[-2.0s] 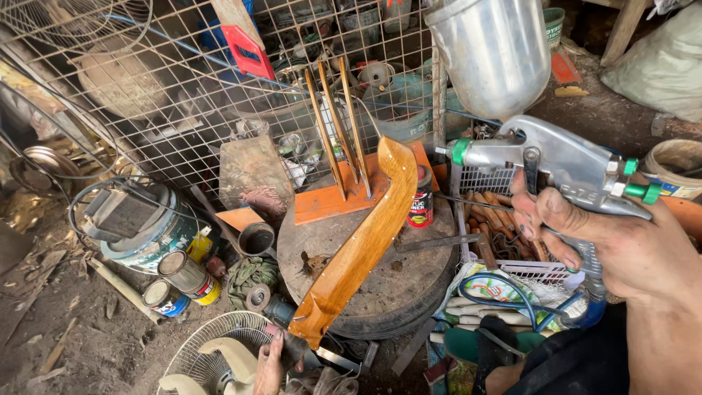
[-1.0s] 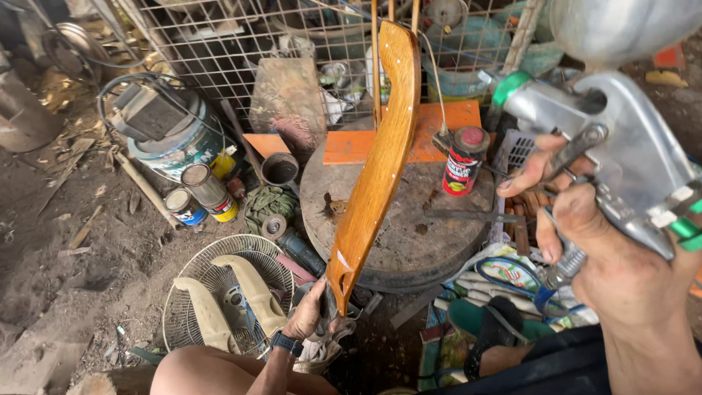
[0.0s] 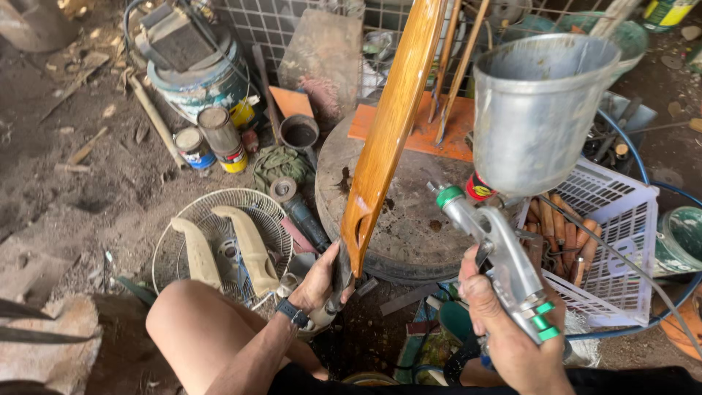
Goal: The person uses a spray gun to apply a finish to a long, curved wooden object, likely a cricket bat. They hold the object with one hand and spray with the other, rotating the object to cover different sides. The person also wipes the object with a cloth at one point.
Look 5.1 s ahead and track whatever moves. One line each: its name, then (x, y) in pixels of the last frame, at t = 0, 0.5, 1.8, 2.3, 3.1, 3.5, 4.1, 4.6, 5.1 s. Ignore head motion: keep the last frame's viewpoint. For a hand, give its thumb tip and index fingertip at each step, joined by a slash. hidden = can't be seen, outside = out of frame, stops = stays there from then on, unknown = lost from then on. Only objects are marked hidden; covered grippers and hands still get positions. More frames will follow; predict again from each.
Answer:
metal spray gun with cup: (510, 208) (432, 239) (467, 215) (418, 218) (406, 212) (420, 206) (398, 209) (586, 248) (598, 228)
varnished curved wooden sheath: (389, 126) (352, 129) (324, 137) (324, 147) (317, 149) (315, 153) (327, 158) (332, 133) (325, 135)
machete with pale wooden handle: (338, 287) (342, 277) (341, 278) (329, 290) (319, 295) (311, 294) (322, 298) (337, 276) (327, 265)
left hand: (335, 239)/(355, 264) (333, 220)/(357, 245) (324, 214)/(354, 223) (311, 205)/(349, 222) (305, 203)/(348, 223) (305, 204)/(346, 228) (320, 208)/(360, 237) (331, 208)/(370, 228) (330, 227)/(360, 234)
right hand: (472, 278)/(469, 252) (412, 298)/(412, 284) (428, 269)/(434, 244) (398, 276)/(401, 240) (396, 264)/(402, 251) (404, 259)/(403, 247) (393, 273)/(396, 253) (517, 262)/(564, 257) (543, 232)/(577, 230)

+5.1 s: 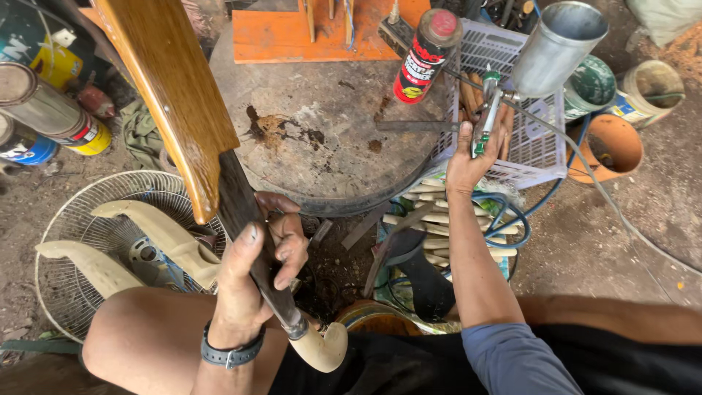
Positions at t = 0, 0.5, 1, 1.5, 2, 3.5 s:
metal spray gun with cup: (510, 97) (470, 119) (475, 124) (480, 123) (469, 121) (469, 121)
varnished curved wooden sheath: (170, 93) (159, 41) (213, 35) (228, 47) (242, 59) (263, 61)
machete with pale wooden handle: (269, 274) (269, 252) (292, 239) (297, 240) (302, 244) (344, 226)
left hand: (250, 229)/(291, 211) (261, 210)/(287, 195) (284, 192)/(309, 189) (292, 194)/(315, 192) (304, 196)/(320, 191) (225, 170)/(206, 158)
right hand: (466, 119)/(494, 104) (432, 136)/(446, 130) (459, 141)/(457, 145) (429, 139)/(471, 129) (480, 157)/(475, 144) (337, 261)/(350, 280)

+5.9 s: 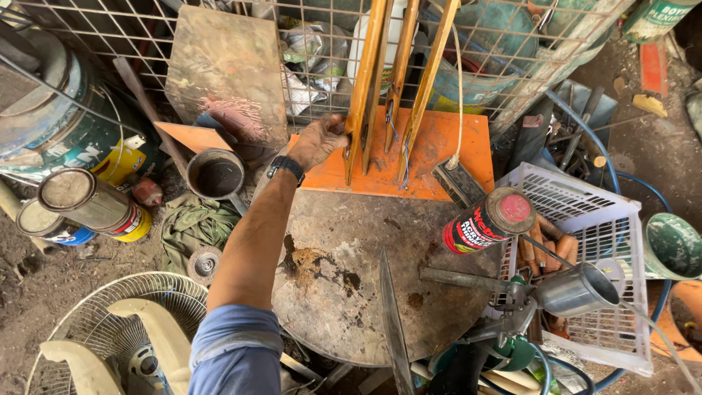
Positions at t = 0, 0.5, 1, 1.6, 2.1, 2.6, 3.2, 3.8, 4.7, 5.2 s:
varnished curved wooden sheath: (365, 82) (360, 85) (353, 92) outside stops
machete with pale wooden handle: hidden hidden hidden (316, 383) outside outside stops
unfinished curved wooden sheath: (167, 340) (167, 340) (167, 340) (167, 340) (167, 340) (174, 331) (51, 354) (220, 377) (244, 301) (275, 391)
dirty white cloth rag: outside outside outside outside outside outside outside (146, 374) outside outside
left hand: (347, 139)/(348, 120) (347, 137)/(347, 119) (343, 140)/(341, 122) (232, 278)/(234, 238) (196, 336)/(155, 337) (192, 345)/(189, 336) outside/(60, 294) outside/(240, 352) (235, 383)/(258, 339) outside/(298, 354)

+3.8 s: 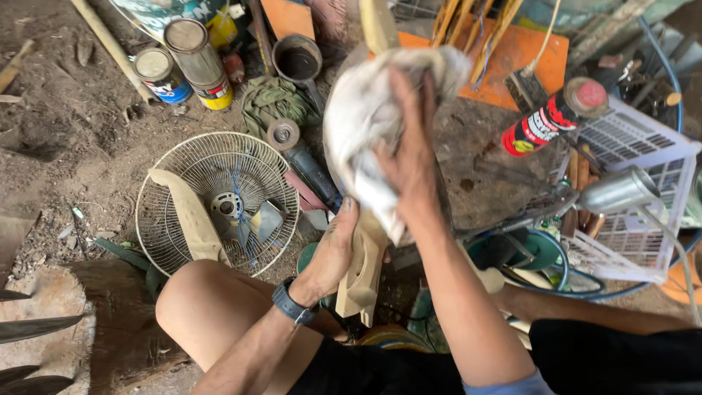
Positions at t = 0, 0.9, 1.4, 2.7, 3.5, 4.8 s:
unfinished curved wooden sheath: (371, 187) (394, 139) (408, 214) (348, 139) (344, 169) (326, 163)
dirty white cloth rag: (373, 126) (396, 209) (394, 202) (365, 199) (375, 258) (442, 211)
left hand: (345, 198)/(370, 188) (366, 207)/(376, 190) (383, 215)/(408, 207) (334, 178)/(358, 163) (321, 173)/(341, 152) (329, 154)/(312, 123)
right hand: (342, 172)/(382, 86) (398, 207)/(425, 165) (391, 209)/(418, 153) (357, 210)/(371, 152) (355, 233)/(385, 182) (461, 206)/(461, 190)

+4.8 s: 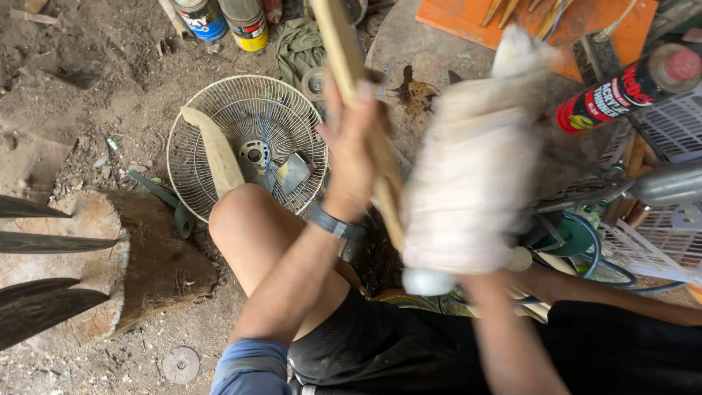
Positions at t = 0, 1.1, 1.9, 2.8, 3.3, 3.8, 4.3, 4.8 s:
machete with pale wooden handle: (518, 259) (518, 259) (518, 259) (476, 188) (426, 219) (421, 223) (439, 229) (437, 233)
unfinished curved wooden sheath: (356, 104) (389, 120) (409, 140) (342, 85) (350, 83) (357, 80) (414, 104) (418, 109)
dirty white cloth rag: (472, 176) (411, 226) (416, 214) (396, 261) stops
left hand: (359, 98)/(342, 64) (388, 117)/(420, 123) (405, 125)/(403, 119) (322, 67)/(310, 55) unknown
right hand: (497, 169)/(497, 153) (428, 208)/(426, 192) (425, 197)/(433, 155) (464, 247)/(469, 248) (480, 308)/(463, 307) (462, 295)/(448, 297) (429, 273)/(433, 267) (419, 272)/(426, 267)

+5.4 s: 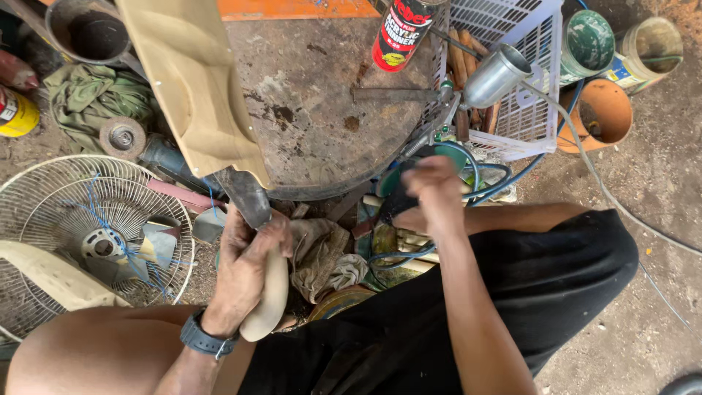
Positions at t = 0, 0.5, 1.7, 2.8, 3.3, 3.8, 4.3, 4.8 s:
metal spray gun with cup: (466, 99) (466, 128) (445, 196) (440, 7) outside outside (492, 6) (474, 19)
machete with pale wooden handle: (258, 225) (235, 231) (238, 228) (244, 205) (245, 213) (246, 210) (254, 214) (264, 212)
unfinished curved wooden sheath: (192, 82) (170, 99) (104, 44) (254, 17) (262, 47) (270, 62) (289, 73) (295, 89)
left hand: (281, 224)/(279, 212) (256, 214)/(259, 227) (254, 207)/(258, 223) (252, 199)/(237, 194) (249, 207)/(242, 200) (248, 207)/(242, 197) (254, 212)/(253, 202) (277, 208)/(269, 192)
right hand: (400, 186)/(410, 169) (407, 155)/(424, 143) (387, 204)/(405, 184) (393, 124)/(400, 56) (439, 70)/(425, 18) (459, 65)/(459, 30) (450, 84)/(451, 44) (440, 89)/(442, 48)

